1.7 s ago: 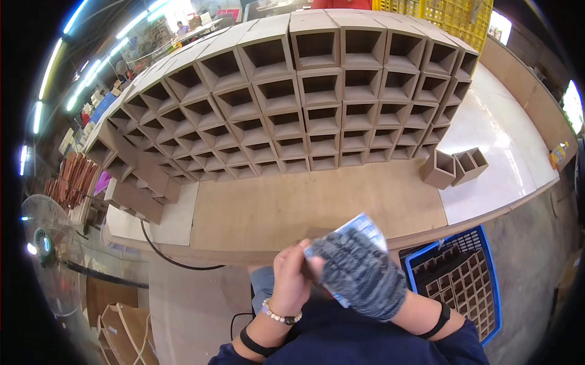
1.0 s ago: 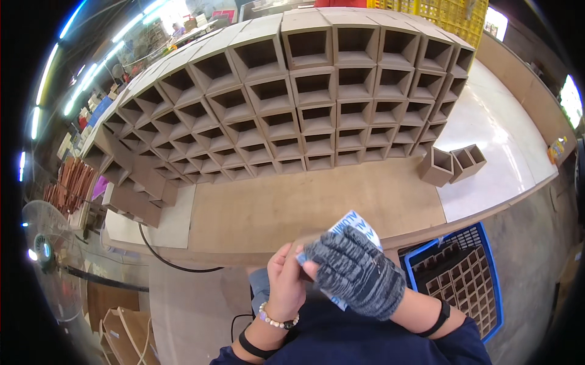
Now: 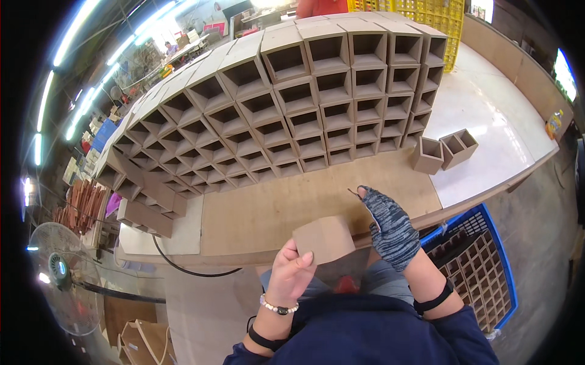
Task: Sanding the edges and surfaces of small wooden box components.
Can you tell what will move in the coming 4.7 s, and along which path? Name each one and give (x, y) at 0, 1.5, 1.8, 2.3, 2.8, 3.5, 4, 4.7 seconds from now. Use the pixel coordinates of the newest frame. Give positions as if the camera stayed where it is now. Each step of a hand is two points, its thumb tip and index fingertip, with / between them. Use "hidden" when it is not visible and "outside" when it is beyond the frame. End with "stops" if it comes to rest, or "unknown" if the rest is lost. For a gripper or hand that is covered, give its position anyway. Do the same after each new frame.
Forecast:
sandpaper sheet: (364, 204) (353, 219) (362, 216) (350, 216) (347, 212) (378, 196) (446, 186) (460, 200)
small wooden box: (324, 240) (311, 246) (321, 239) (316, 250) (321, 246) (330, 228) (387, 187) (415, 150)
left hand: (306, 253)/(313, 233) (264, 244)/(296, 229) (281, 245)/(302, 227) (306, 262)/(308, 237) (309, 259)/(308, 237) (323, 238)/(321, 215) (382, 197)/(387, 193) (420, 164)/(421, 162)
right hand: (374, 219)/(360, 192) (361, 235)/(350, 204) (367, 233)/(356, 201) (342, 243)/(327, 222) (346, 235)/(335, 215) (355, 217)/(345, 198) (442, 204)/(447, 174) (461, 205)/(458, 186)

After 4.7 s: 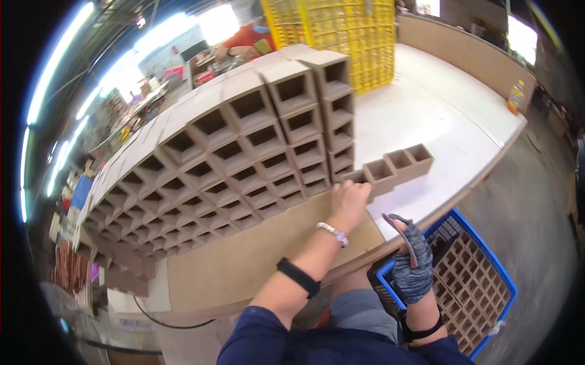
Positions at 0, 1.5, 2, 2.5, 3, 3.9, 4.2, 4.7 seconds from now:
sandpaper sheet: (400, 237) (333, 249) (345, 247) (323, 250) (294, 253) (280, 267) (275, 270) (270, 272)
small wooden box: (89, 246) (79, 244) (82, 241) (154, 283) (242, 286) (239, 290) (237, 295) (237, 283)
left hand: (364, 197)/(365, 195) (82, 225)/(87, 238) (96, 230)/(94, 236) (190, 281)/(186, 286) (274, 296)/(270, 299) (277, 298)/(272, 302) (274, 300)/(270, 287) (275, 296)/(266, 283)
right hand: (403, 242)/(396, 223) (345, 259)/(333, 240) (353, 258)/(349, 239) (317, 257)/(322, 225) (278, 266)/(267, 247) (271, 287)/(263, 270) (275, 285)/(266, 269) (270, 291)/(252, 271)

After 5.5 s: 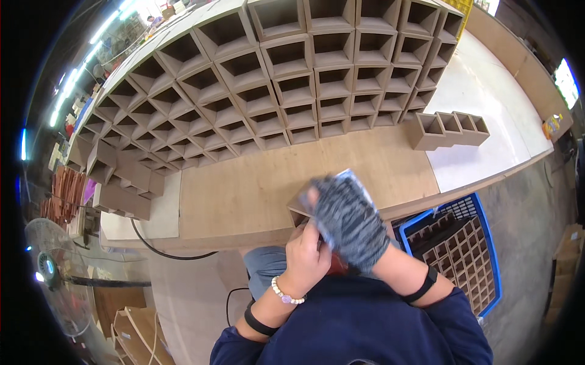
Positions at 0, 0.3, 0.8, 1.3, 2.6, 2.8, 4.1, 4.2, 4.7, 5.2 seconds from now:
sandpaper sheet: (338, 196) (343, 198) (362, 182) (355, 177) (357, 178) (335, 196) (349, 186) (329, 205) (361, 177) (361, 178)
small wooden box: (304, 206) (304, 206) (314, 207) (290, 217) (308, 206) (302, 218) (312, 210) (303, 213) (307, 217) (310, 207)
left hand: (331, 237)/(323, 220) (329, 239)/(322, 214) (330, 234)/(321, 226) (277, 224)/(276, 215) (320, 234)/(316, 225) (323, 236)/(316, 227) (326, 234)/(318, 219) (325, 236)/(318, 223) (303, 225)/(304, 213) (321, 233)/(315, 225)
right hand: (324, 216)/(314, 188) (327, 214)/(321, 184) (340, 190)/(340, 163) (339, 183)/(340, 161) (328, 193)/(324, 172) (311, 227)/(302, 207) (338, 196)/(333, 175) (319, 222)/(307, 199) (363, 182)/(356, 152) (338, 188)/(332, 168)

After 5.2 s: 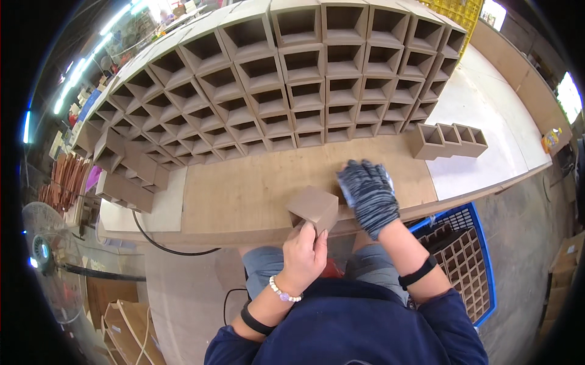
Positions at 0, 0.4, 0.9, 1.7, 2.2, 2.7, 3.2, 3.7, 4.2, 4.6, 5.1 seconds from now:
sandpaper sheet: (363, 184) (364, 186) (345, 185) (336, 202) (348, 187) (341, 200) (329, 210) (320, 225) (332, 202) (341, 214) (383, 176)
small wooden box: (313, 210) (310, 215) (315, 233) (306, 235) (314, 238) (308, 233) (297, 232) (289, 224) (295, 226) (305, 228) (331, 237)
left hand: (323, 235)/(317, 227) (315, 234)/(309, 214) (290, 218)/(306, 216) (287, 218)/(304, 218) (286, 219)/(304, 219) (290, 226)/(301, 215) (292, 238)/(295, 215) (295, 242)/(291, 216) (293, 246)/(287, 219) (277, 234)/(292, 213) (303, 236)/(323, 220)
right hand: (340, 193)/(335, 173) (346, 192)/(342, 178) (333, 214)/(317, 198) (332, 235)/(313, 220) (334, 211)/(324, 192) (340, 213)/(327, 187) (331, 230)/(315, 201) (319, 243)/(303, 218) (334, 213)/(321, 189) (350, 222)/(333, 191) (376, 193)/(381, 158)

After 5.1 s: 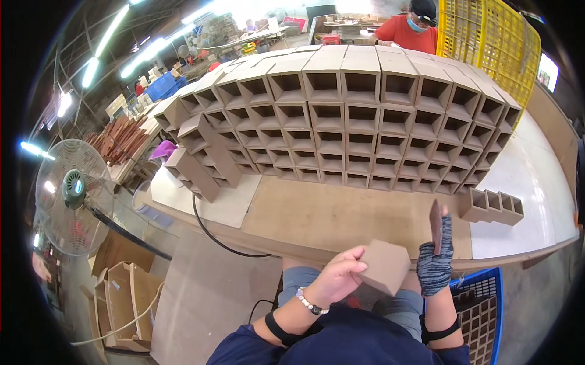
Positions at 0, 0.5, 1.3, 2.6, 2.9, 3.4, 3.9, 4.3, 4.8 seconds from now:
sandpaper sheet: (436, 226) (396, 248) (411, 228) (413, 235) (423, 228) (409, 245) (412, 229) (408, 227) (414, 213)
small wooden box: (384, 266) (370, 240) (366, 245) (378, 260) (373, 248) (370, 253) (375, 253) (373, 248) (422, 215)
left hand: (361, 260)/(380, 251) (360, 251)/(365, 234) (359, 271)/(366, 255) (351, 243)/(373, 237) (365, 263)/(371, 239) (363, 271)/(369, 245) (365, 276)/(371, 256) (362, 271)/(369, 251) (407, 236)/(413, 225)
right hand: (426, 240)/(438, 210) (401, 245)/(407, 222) (410, 256)/(412, 224) (410, 258)/(416, 223) (418, 254)/(425, 224) (400, 259)/(399, 236) (401, 252)/(400, 231) (395, 252)/(392, 231) (409, 228)/(413, 207)

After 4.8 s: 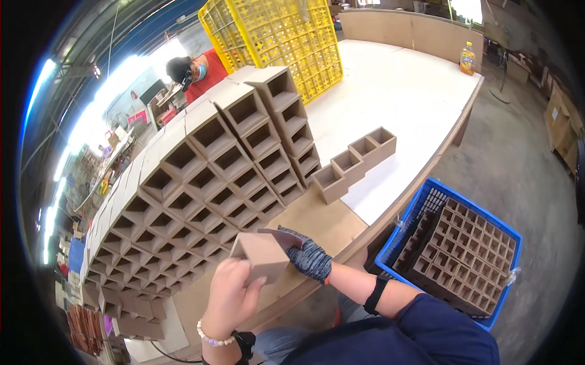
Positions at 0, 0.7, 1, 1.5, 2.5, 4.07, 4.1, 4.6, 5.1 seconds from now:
sandpaper sheet: (282, 238) (274, 254) (276, 257) (306, 248) (298, 249) (274, 276) (267, 283) (274, 271) (278, 267)
small wooden box: (260, 256) (317, 188) (330, 190) (326, 195) stops
small wooden box: (111, 302) (111, 302) (111, 302) (111, 302) (110, 303) (254, 299) (250, 302) (257, 296) (258, 295)
left hand: (262, 282)/(255, 273) (327, 203)/(324, 197) (328, 197)/(323, 186) (124, 310)/(117, 305) (117, 303)/(123, 310) (280, 308)/(278, 310) (280, 307)/(277, 310) (280, 308)/(276, 304) (281, 306)/(267, 291)
right hand: (288, 253)/(277, 234) (281, 261)/(268, 255) (284, 268)/(273, 259) (317, 258)/(309, 248) (304, 235)/(296, 232) (265, 295)/(251, 280) (265, 300)/(249, 286) (274, 285)/(262, 272) (268, 286)/(256, 271)

